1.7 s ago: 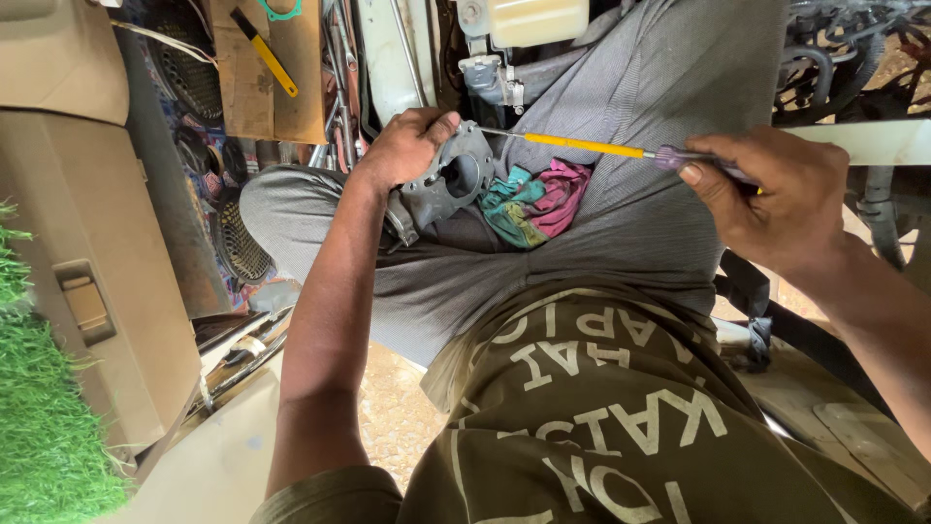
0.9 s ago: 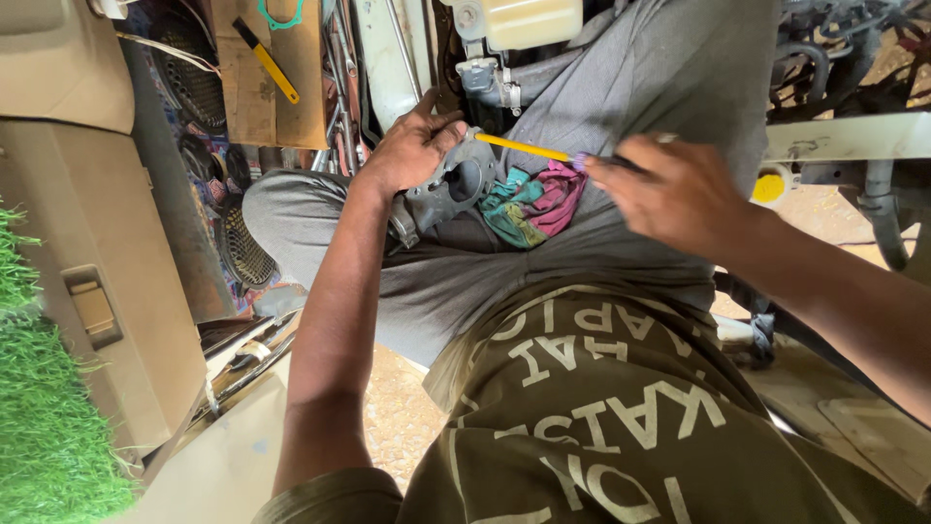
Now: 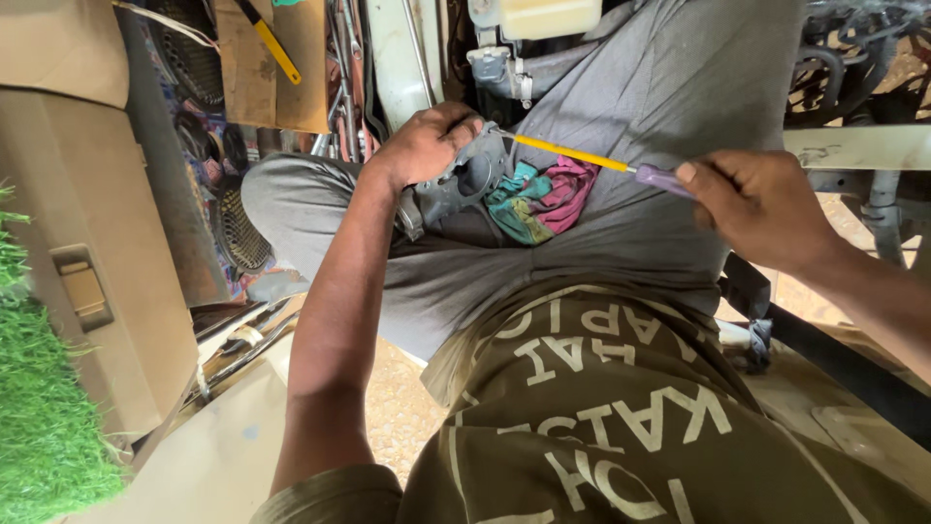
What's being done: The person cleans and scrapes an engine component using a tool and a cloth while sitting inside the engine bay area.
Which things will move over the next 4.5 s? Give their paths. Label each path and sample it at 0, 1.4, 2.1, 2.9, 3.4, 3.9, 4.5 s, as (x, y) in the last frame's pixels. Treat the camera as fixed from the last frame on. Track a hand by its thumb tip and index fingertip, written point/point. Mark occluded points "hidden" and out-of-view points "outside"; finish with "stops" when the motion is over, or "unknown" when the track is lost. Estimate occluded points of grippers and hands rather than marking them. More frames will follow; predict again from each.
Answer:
grey metal engine housing: (458, 179) (468, 190) (508, 32) outside outside outside outside
yellow screwdriver with purple handle: (608, 163) (587, 173) outside outside outside outside outside
left hand: (478, 123)/(476, 121) (487, 167)/(471, 116) (509, 21)/outside outside outside outside outside
right hand: (690, 183)/(687, 199) (629, 214)/(634, 174) outside outside outside outside outside

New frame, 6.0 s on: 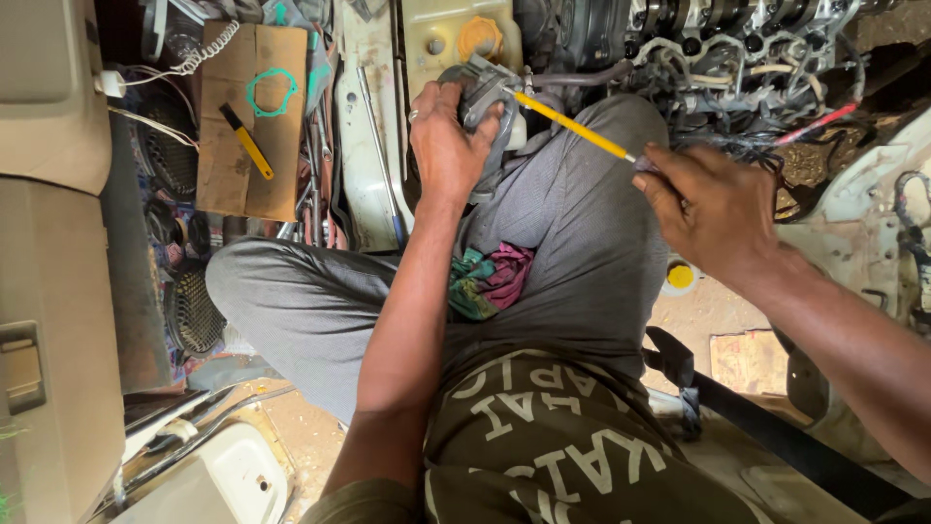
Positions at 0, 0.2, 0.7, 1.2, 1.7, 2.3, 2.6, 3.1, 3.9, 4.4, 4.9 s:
grey metal engine housing: (492, 114) (492, 114) (494, 118) (495, 124) (497, 131) (496, 129) (500, 128) (501, 132) (500, 126) stops
yellow screwdriver with purple handle: (604, 143) (602, 153) (601, 156) (605, 157) (610, 153) (588, 171) (582, 184) (579, 188) (585, 180) (590, 165) (609, 170)
left hand: (497, 109)/(469, 86) (500, 110)/(468, 91) (502, 108)/(470, 94) (500, 118)/(481, 59) (497, 115)/(479, 79) (497, 118)/(480, 77) (504, 123)/(490, 82) (503, 122)/(490, 85) (503, 121)/(489, 75) (508, 126)/(491, 75) (508, 116)/(491, 69)
right hand: (642, 185)/(654, 151) (633, 202)/(649, 170) (653, 202)/(654, 183) (659, 180)/(659, 162) (648, 195)/(660, 170) (643, 187)/(606, 216) (608, 239)/(613, 207) (617, 238)/(595, 234) (613, 227)/(615, 206) (618, 208)/(621, 197) (643, 216)/(644, 191)

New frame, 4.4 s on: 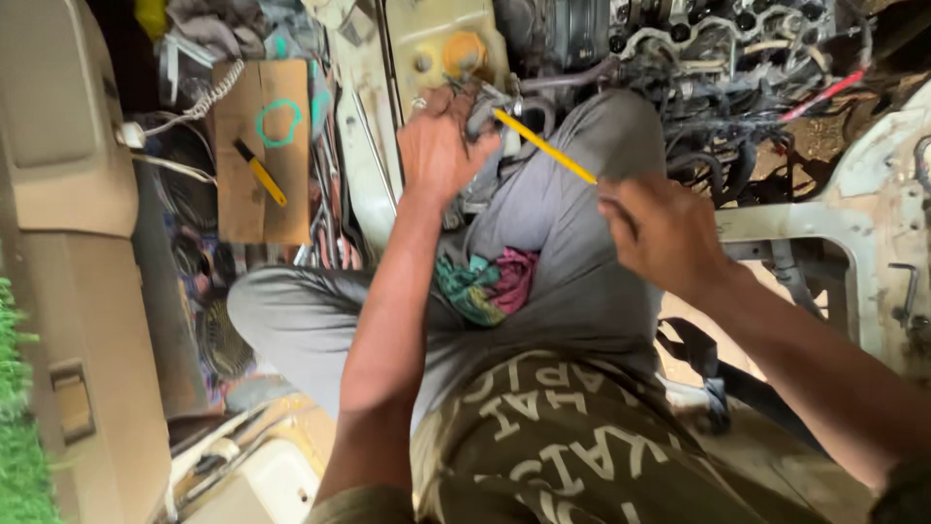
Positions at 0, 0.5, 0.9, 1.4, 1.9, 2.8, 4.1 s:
yellow screwdriver with purple handle: (575, 169) (590, 172) (602, 188) (676, 174) (787, 118) (890, 197) (586, 179)
left hand: (494, 139)/(474, 91) (492, 129)/(472, 86) (491, 131)/(474, 98) (498, 126)/(476, 102) (486, 100)/(470, 102) (467, 88)/(465, 114) (474, 101)/(464, 94)
right hand: (606, 208)/(607, 197) (627, 214)/(626, 190) (647, 239)/(644, 216) (741, 209)/(730, 188) (850, 166)/(855, 150) (776, 218)/(770, 205) (622, 223)/(619, 205)

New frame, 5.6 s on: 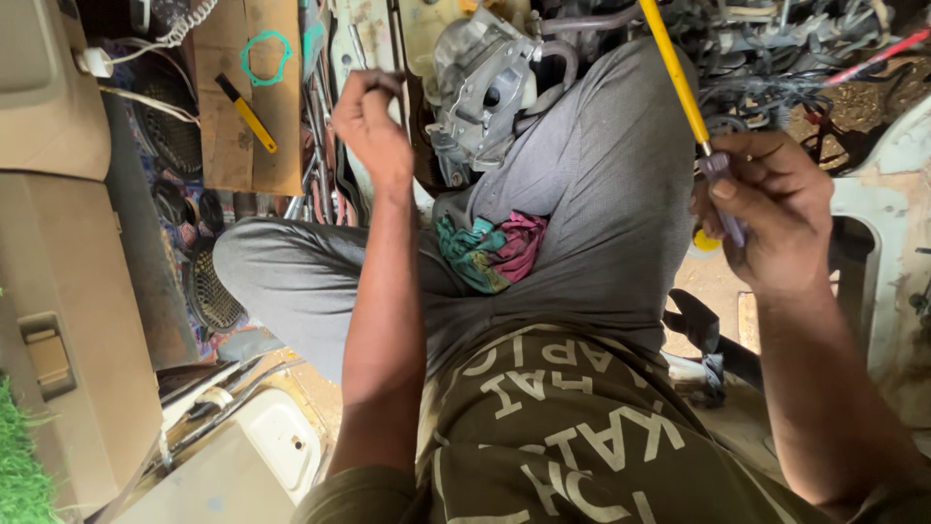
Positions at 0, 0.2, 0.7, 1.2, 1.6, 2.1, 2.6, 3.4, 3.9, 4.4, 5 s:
grey metal engine housing: (483, 90) (483, 90) (486, 79) (478, 79) (483, 85) (489, 91) (453, 96) (383, 149) (440, 200) (560, 239) (403, 160)
yellow screwdriver with purple handle: (691, 109) (695, 125) (643, 188) (621, 189) (681, 186) (711, 145) (756, 60) (605, 118) (631, 91) (679, 53) (648, 118)
left hand: (375, 85)/(394, 83) (370, 129)/(376, 138) (489, 143)/(438, 76) (478, 142)/(453, 98) (493, 152)/(468, 119) (511, 138)/(476, 121) (470, 139)/(469, 141) (328, 198)/(363, 171) (370, 271)/(434, 256) (428, 341)/(516, 331) (360, 217)/(384, 195)
right hand: (720, 187)/(718, 161) (758, 201)/(756, 170) (700, 228)/(683, 202) (678, 232)/(666, 213) (769, 235)/(748, 208) (779, 206)/(781, 185) (668, 162)/(683, 139) (581, 205)/(580, 191) (604, 200)/(601, 187) (627, 200)/(622, 187) (620, 205)/(620, 190)

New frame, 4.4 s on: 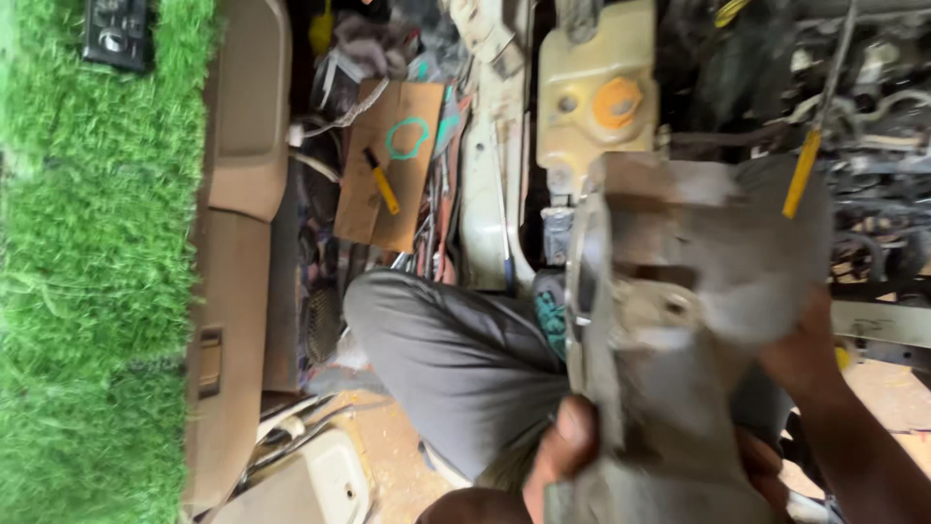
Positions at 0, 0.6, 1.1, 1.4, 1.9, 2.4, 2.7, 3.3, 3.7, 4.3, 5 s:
grey metal engine housing: (684, 327) (537, 241) (540, 250) (540, 250) (516, 286) (468, 273) (448, 272) (456, 265) (471, 256) (460, 267) (468, 242)
yellow screwdriver with purple handle: (800, 178) (765, 231) (760, 235) (738, 234) (644, 238) (626, 228) (571, 172) (556, 147) (554, 158) stops
teal and pink cloth: (550, 320) (550, 320) (550, 320) (550, 320) (550, 320) (550, 320) (550, 320) (550, 320) (546, 379) (575, 387) (483, 307)
left hand: (555, 395)/(639, 401) (496, 280)/(521, 265) (495, 279)/(527, 264) (518, 282)/(551, 274) (562, 333)/(546, 301) (508, 318)/(496, 296) (483, 308)/(470, 286) (489, 300)/(478, 279) (503, 292)/(486, 268) (500, 304)/(475, 277) (506, 309)/(484, 278)
right hand: (733, 298)/(728, 285) (726, 302)/(728, 288) (725, 303)/(721, 293) (710, 302)/(708, 291) (639, 297)/(631, 278) (660, 287)/(653, 253) (607, 219)/(595, 187) (577, 194)/(576, 160) (607, 331)/(601, 327) (630, 353)/(607, 333) (473, 341)/(434, 302)

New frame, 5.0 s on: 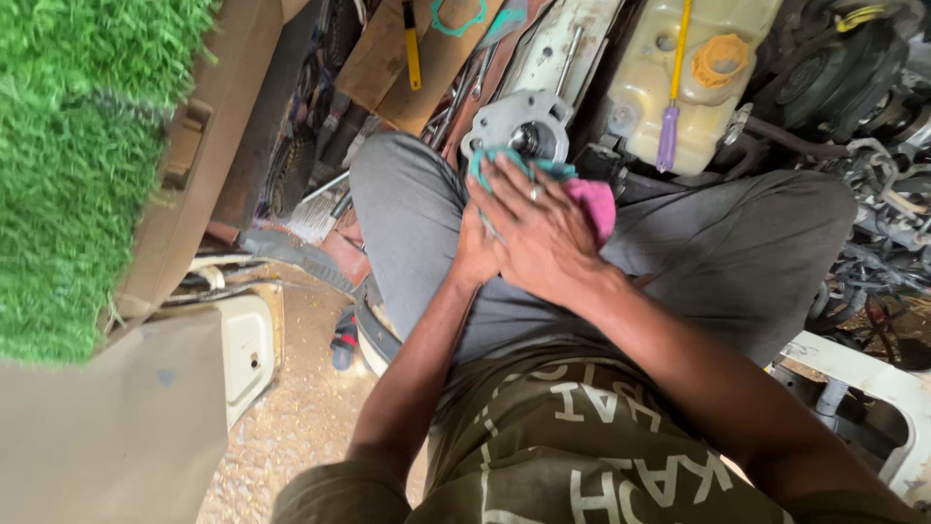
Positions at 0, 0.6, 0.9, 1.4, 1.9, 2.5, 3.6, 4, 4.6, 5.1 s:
grey metal engine housing: (516, 138) (503, 186) (527, 169) (498, 154) (508, 154) (517, 159) (524, 155) stops
yellow screwdriver with purple handle: (678, 70) (678, 70) (678, 70) (671, 76) (670, 167) (641, 231) (631, 212) (627, 202) (637, 206) (648, 205)
teal and pink cloth: (570, 196) (569, 157) (582, 283) (599, 263) stops
left hand: (523, 226)/(515, 185) (542, 245)/(523, 187) (537, 233)/(519, 191) (526, 209)/(499, 164) (527, 210)/(487, 158) (531, 213)/(497, 171) (535, 213)/(499, 185) stops
right hand: (498, 240)/(477, 180) (519, 207)/(498, 153) (587, 298)/(575, 289) (647, 134)/(689, 100) (740, 223)/(755, 198) (710, 277)/(703, 246) (689, 264)/(688, 222) (700, 265)/(696, 256) (709, 259)/(693, 217) (703, 263)/(692, 216)

